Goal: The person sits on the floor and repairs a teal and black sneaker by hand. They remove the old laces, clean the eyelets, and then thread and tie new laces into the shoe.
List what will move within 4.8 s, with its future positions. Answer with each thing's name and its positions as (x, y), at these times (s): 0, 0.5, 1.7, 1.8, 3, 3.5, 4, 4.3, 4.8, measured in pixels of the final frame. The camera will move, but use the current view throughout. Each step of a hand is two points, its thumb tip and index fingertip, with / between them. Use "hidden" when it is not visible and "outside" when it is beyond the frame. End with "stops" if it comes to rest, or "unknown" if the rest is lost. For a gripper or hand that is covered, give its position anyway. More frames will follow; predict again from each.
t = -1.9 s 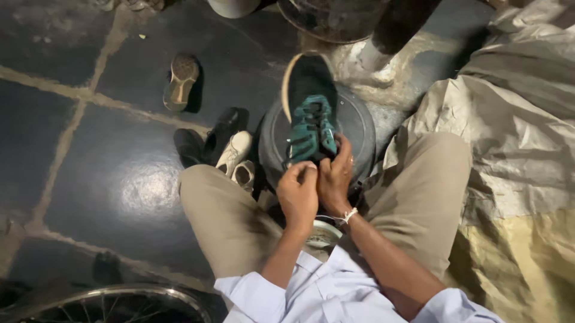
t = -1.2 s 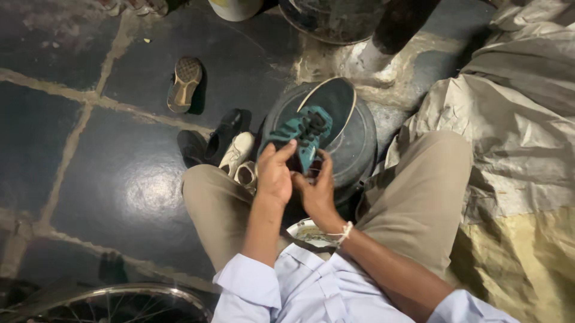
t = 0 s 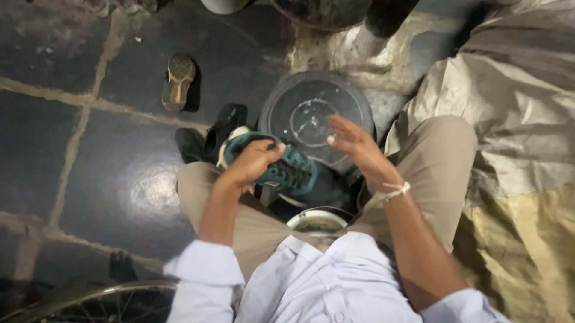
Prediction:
teal and black sneaker: (287, 170) (291, 175) (305, 182) (306, 181) (308, 182) (306, 186) (304, 185) (306, 183) (308, 164)
black shoelace: (289, 172) (298, 167) (308, 166) (308, 167) (319, 175) (319, 169) (317, 167) (309, 150) (315, 131)
left hand: (281, 146)/(284, 156) (297, 147)/(295, 158) (305, 142)/(308, 156) (305, 143)/(307, 157) (310, 189)/(310, 189) (302, 177)/(305, 182) (302, 173)/(306, 178) (300, 169)/(302, 176) (287, 158)/(291, 161)
right hand: (328, 145)/(332, 119) (309, 158)/(309, 153) (313, 146)/(312, 139) (314, 144)/(314, 137) (305, 163)/(301, 153) (309, 148)/(312, 146) (311, 160)/(308, 148) (320, 125)/(318, 111) (339, 91)/(351, 58)

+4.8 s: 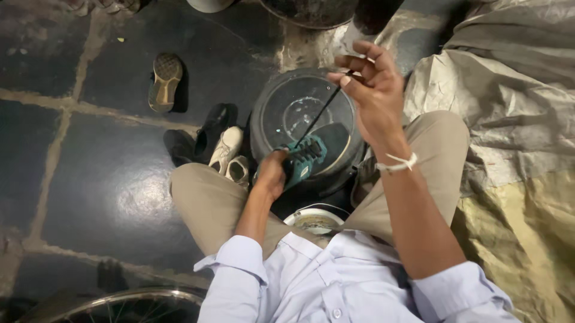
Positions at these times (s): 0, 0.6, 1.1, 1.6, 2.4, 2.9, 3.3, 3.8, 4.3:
teal and black sneaker: (305, 156) (304, 142) (308, 140) (299, 140) (297, 142) (297, 152) stops
black shoelace: (316, 121) (310, 140) (312, 136) (303, 136) (344, 122) (339, 139) (329, 146) (308, 143) (303, 149)
left hand: (284, 151)/(288, 154) (285, 145)/(286, 138) (289, 148)/(291, 144) (291, 154)/(286, 137) (287, 150)/(287, 139) (290, 155)/(286, 150) (285, 162)/(272, 150) (285, 159)/(282, 153) (283, 152)/(289, 143)
right hand: (342, 79)/(354, 45) (349, 112)/(355, 116) (344, 110)/(349, 125) (334, 117)/(334, 126) (424, 94)/(445, 82) (384, 101)/(390, 92) (364, 102)/(364, 94) (333, 117)/(331, 111) (308, 138)/(305, 132)

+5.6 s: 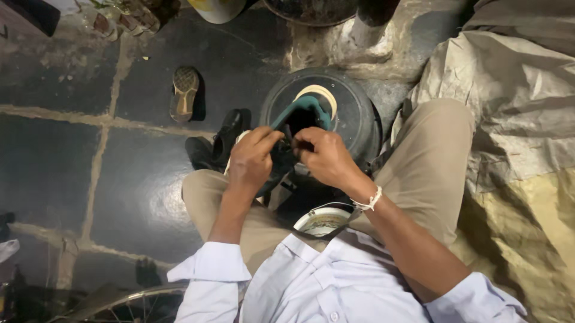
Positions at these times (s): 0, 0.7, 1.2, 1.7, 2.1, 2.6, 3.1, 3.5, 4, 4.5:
teal and black sneaker: (287, 139) (284, 144) (284, 147) (284, 135) (286, 133) (285, 133) (292, 141) (295, 140) (303, 133) (302, 134)
black shoelace: (291, 145) (289, 151) (298, 163) (303, 165) (306, 165) (304, 165) (306, 171) (307, 172) (309, 156) (316, 156)
left hand: (266, 145)/(279, 133) (282, 150)/(271, 126) (286, 165)/(273, 120) (290, 161)/(273, 121) (290, 162)/(277, 125) (288, 164)/(278, 129) (289, 171)/(280, 137) (290, 169)/(280, 136) (306, 153)/(288, 135) (300, 147)/(299, 142)
right hand: (301, 152)/(297, 144) (298, 146)/(296, 143) (302, 141)/(299, 138) (306, 140)/(306, 133) (306, 142)/(304, 139) (306, 145)/(305, 137) (307, 153)/(305, 150) (303, 147)/(309, 150) (310, 137)/(312, 130) (319, 142)/(314, 136)

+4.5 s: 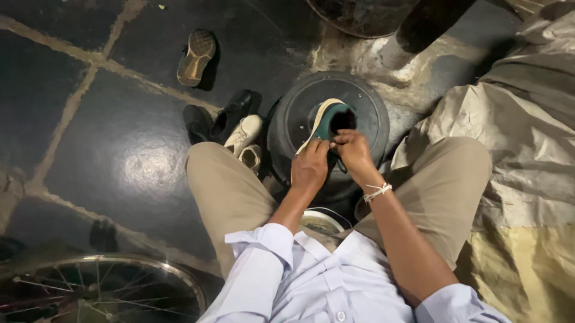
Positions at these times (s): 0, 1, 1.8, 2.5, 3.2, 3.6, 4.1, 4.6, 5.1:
teal and black sneaker: (325, 135) (317, 145) (323, 146) (321, 148) (320, 152) (323, 149) (325, 140) (331, 140) (329, 124)
black shoelace: (334, 160) (327, 139) (328, 139) (326, 144) (325, 144) (331, 140) (327, 140) (329, 141) (322, 139)
left hand: (326, 148)/(326, 142) (304, 149)/(305, 149) (307, 151)/(303, 143) (317, 146)/(313, 143) (316, 147)/(313, 138) (314, 141)/(310, 138) (320, 151)/(314, 144) (323, 154)/(318, 136) (313, 141)/(308, 123)
right hand: (336, 147)/(333, 140) (331, 162)/(347, 152) (319, 158)/(311, 156) (320, 175)/(320, 174) (321, 178)/(321, 174) (350, 166)/(349, 169) (349, 200)/(348, 197) (324, 154)/(326, 154) (338, 182)/(341, 179)

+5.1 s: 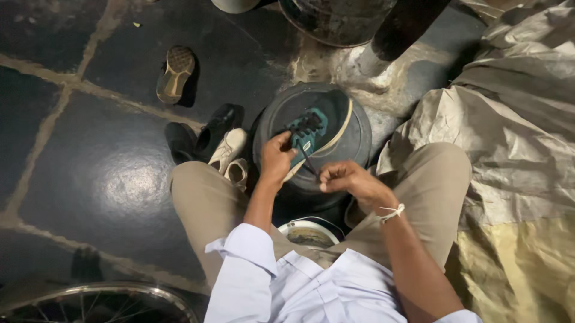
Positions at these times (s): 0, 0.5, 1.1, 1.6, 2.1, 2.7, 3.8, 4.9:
teal and black sneaker: (311, 133) (326, 128) (316, 150) stops
black shoelace: (305, 149) (329, 132) (316, 150) (318, 151) (317, 154) stops
left hand: (296, 150)/(290, 132) (311, 156)/(313, 137) (308, 162)/(308, 158) (307, 158)/(305, 164) (310, 163)/(308, 162) (308, 168)/(309, 155) (317, 164)/(315, 155) (313, 159)/(308, 162)
right hand: (323, 190)/(326, 186) (317, 158)/(322, 154) (316, 168)/(320, 159) (321, 173)/(317, 159) (319, 167)/(319, 169) (323, 162)/(318, 165) (325, 160)/(321, 166) (322, 166)/(322, 170)

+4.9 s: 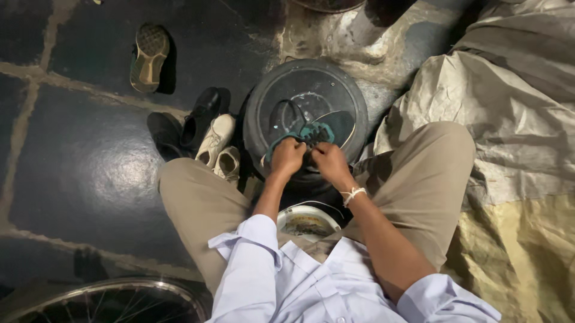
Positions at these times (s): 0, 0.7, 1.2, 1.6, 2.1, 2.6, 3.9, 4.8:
teal and black sneaker: (311, 138) (308, 135) (305, 132) (301, 132) (297, 134) (293, 146) (289, 127) (289, 171)
black shoelace: (314, 138) (310, 136) (305, 130) (301, 131) (302, 133) (298, 146) (290, 128) (294, 167)
left hand: (304, 143)/(300, 147) (300, 152)/(298, 139) (289, 131)/(288, 143) (282, 131)/(282, 133) (277, 139)/(276, 137) (275, 144)/(278, 141) (285, 149)/(285, 131) (276, 120)/(291, 151)
right hand: (315, 151)/(316, 155) (311, 147)/(307, 149) (297, 152)/(296, 157) (342, 117)/(344, 115) (345, 112)/(344, 111) (337, 112)/(336, 110) (290, 170)/(286, 171) (295, 144)/(291, 140)

